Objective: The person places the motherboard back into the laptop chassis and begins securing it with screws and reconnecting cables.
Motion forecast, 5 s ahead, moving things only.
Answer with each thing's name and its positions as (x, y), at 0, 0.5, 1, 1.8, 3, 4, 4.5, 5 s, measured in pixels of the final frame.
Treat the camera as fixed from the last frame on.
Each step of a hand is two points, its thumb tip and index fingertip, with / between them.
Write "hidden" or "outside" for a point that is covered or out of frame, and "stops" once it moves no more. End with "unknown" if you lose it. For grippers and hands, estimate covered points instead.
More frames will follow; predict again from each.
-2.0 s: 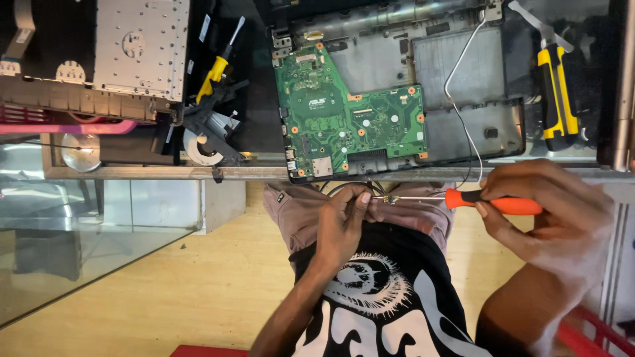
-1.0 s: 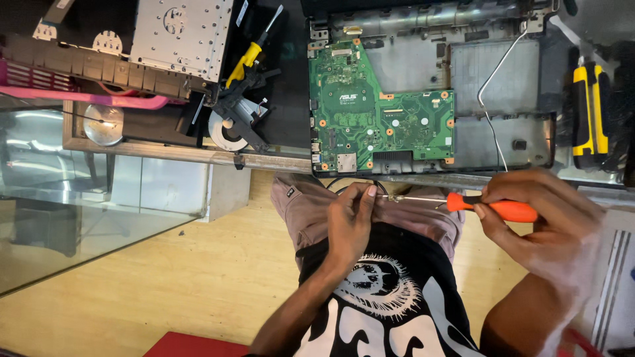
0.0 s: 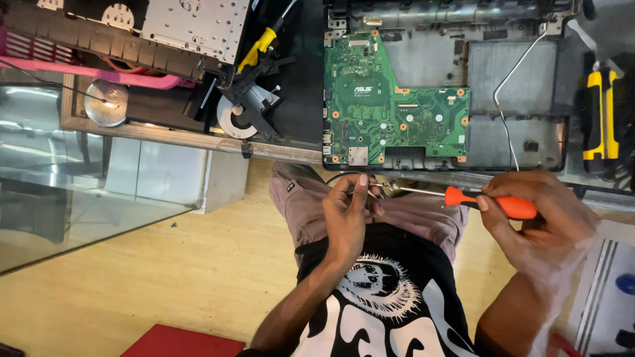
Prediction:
orange and black screwdriver: (464, 198) (461, 191) (473, 153) (463, 147) (396, 145) (413, 146) (409, 142) (403, 158)
left hand: (364, 177)/(372, 188) (364, 181)/(371, 177) (372, 186)/(380, 173) (367, 176)/(375, 167) (391, 160)/(398, 158) (400, 161)/(397, 150) (396, 155)/(403, 165) (340, 175)/(334, 156)
right hand: (480, 191)/(490, 192) (476, 189)/(492, 178) (475, 150)/(528, 128) (457, 138)/(505, 118) (392, 172)/(399, 135) (385, 162)/(399, 116) (430, 186)/(445, 121) (385, 164)/(423, 139)

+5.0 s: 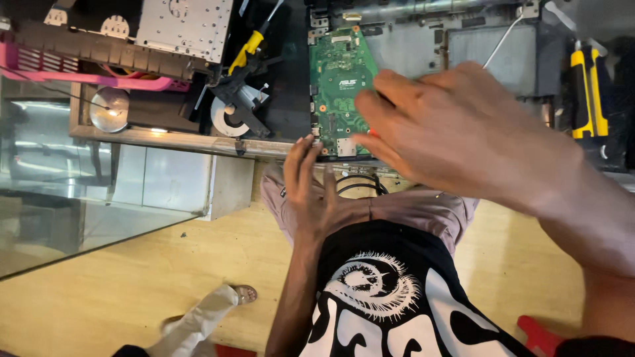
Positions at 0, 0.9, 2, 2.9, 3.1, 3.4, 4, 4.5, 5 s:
orange and black screwdriver: (374, 134) hidden (529, 101) (537, 119) (427, 154) (298, 129) (294, 106) stops
white and black antenna wires: (494, 53) (494, 53) (494, 53) (494, 53) (494, 53) (494, 53) (505, 88) (503, 90) (492, 65)
left hand: (326, 163)/(318, 144) (323, 165)/(317, 151) (322, 166)/(317, 152) (446, 177)/(447, 139) (457, 153)/(461, 146) (313, 122)/(302, 129) (303, 114)/(285, 98) (352, 116)/(362, 92) (459, 90)/(471, 86)
right hand: (357, 140)/(392, 114) (385, 129)/(366, 110) (563, 100)/(554, 98) (512, 136)/(511, 131) (422, 192)/(431, 179) (513, 116)/(519, 109) (491, 112)/(495, 111) (475, 123)/(476, 107) (564, 22)/(567, 11)

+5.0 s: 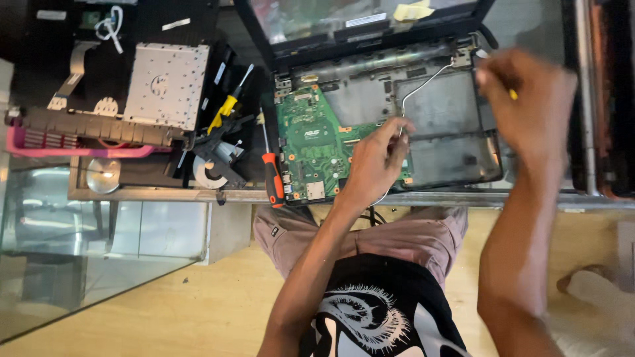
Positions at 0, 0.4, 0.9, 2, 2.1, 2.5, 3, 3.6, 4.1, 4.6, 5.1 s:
white and black antenna wires: (402, 129) (417, 129) (413, 126) (416, 151) (415, 151) (412, 143) (413, 143) (414, 144) (414, 146) (427, 148) (431, 141)
left hand: (404, 139)/(413, 134) (410, 151)/(420, 137) (412, 152)/(417, 120) (440, 64)/(448, 61) (441, 63)/(447, 62) (434, 63)/(457, 54) (431, 63)/(454, 56) (447, 67)/(446, 52) (423, 86)/(435, 71) (424, 90)/(437, 70) (436, 69)/(439, 72)
right hand: (482, 78)/(481, 70) (454, 50)/(464, 50) (459, 54)/(464, 49) (463, 65)/(459, 49) (462, 61)/(459, 51) (454, 60)/(467, 56) (456, 64)/(463, 58) stops

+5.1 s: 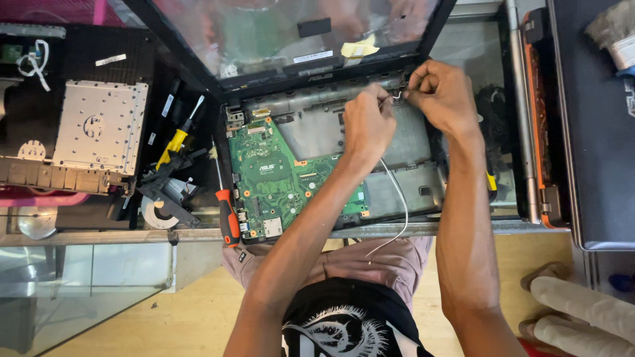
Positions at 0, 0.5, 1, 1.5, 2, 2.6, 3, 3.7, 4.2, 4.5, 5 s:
left hand: (387, 101)/(391, 103) (397, 106)/(392, 92) (394, 95)/(387, 94) (400, 107)/(403, 114) (403, 94)/(392, 94) (386, 99)/(406, 79) (387, 97)/(405, 86) (384, 101)/(402, 79) (395, 102)/(403, 78) (402, 98)/(402, 80) (403, 98)/(395, 89)
right hand: (404, 95)/(410, 91) (404, 94)/(415, 88) (402, 96)/(411, 91) (405, 91)/(413, 89) (407, 93)/(419, 90) (414, 85)/(418, 78) (409, 92)/(419, 82) (411, 90)/(417, 83) (413, 93)/(416, 84) (410, 97)/(413, 88) (405, 94)/(421, 91)

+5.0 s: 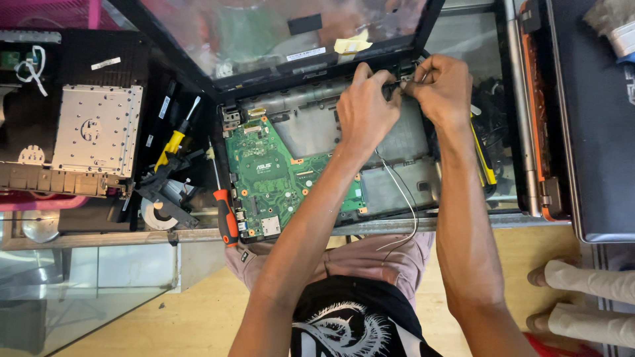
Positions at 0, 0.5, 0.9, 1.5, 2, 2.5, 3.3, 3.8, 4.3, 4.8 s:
left hand: (399, 92)/(391, 83) (391, 86)/(390, 88) (387, 86)/(390, 87) (389, 91)/(391, 86) (395, 94)/(390, 85) (386, 89)/(392, 90) (376, 90)/(392, 80) (371, 89)/(396, 76) (373, 100)/(388, 78) (390, 109)/(394, 102)
right hand: (401, 88)/(417, 84) (406, 96)/(416, 84) (401, 83)/(418, 80) (403, 89)/(415, 83) (403, 87)/(417, 81) (405, 89)/(413, 81) (416, 87)/(403, 77) (415, 88)/(402, 78) (410, 89)/(401, 80) (398, 93)/(404, 79)

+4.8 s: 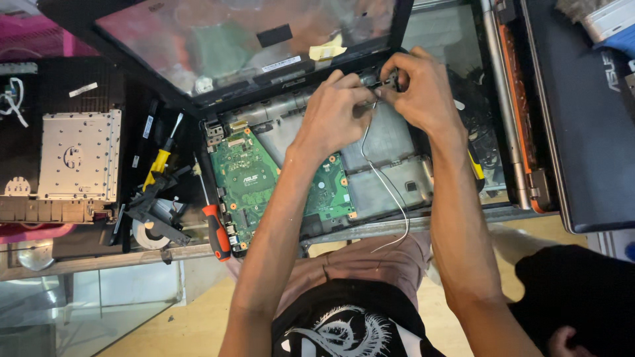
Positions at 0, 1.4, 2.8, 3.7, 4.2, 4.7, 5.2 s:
white and black antenna wires: (371, 165) (327, 157) (322, 159) (325, 155) (327, 155) (327, 159) (322, 152)
left hand: (371, 111)/(374, 103) (316, 110)/(343, 110) (320, 128)/(320, 121) (306, 124)/(316, 115) (309, 123)/(320, 112) (323, 118)/(316, 120) (308, 139)/(317, 131)
right hand: (379, 94)/(383, 80) (367, 99)/(383, 81) (350, 114)/(347, 105) (354, 111)/(345, 103) (354, 111)/(347, 103) (361, 104)/(356, 95) (358, 110)/(353, 103)

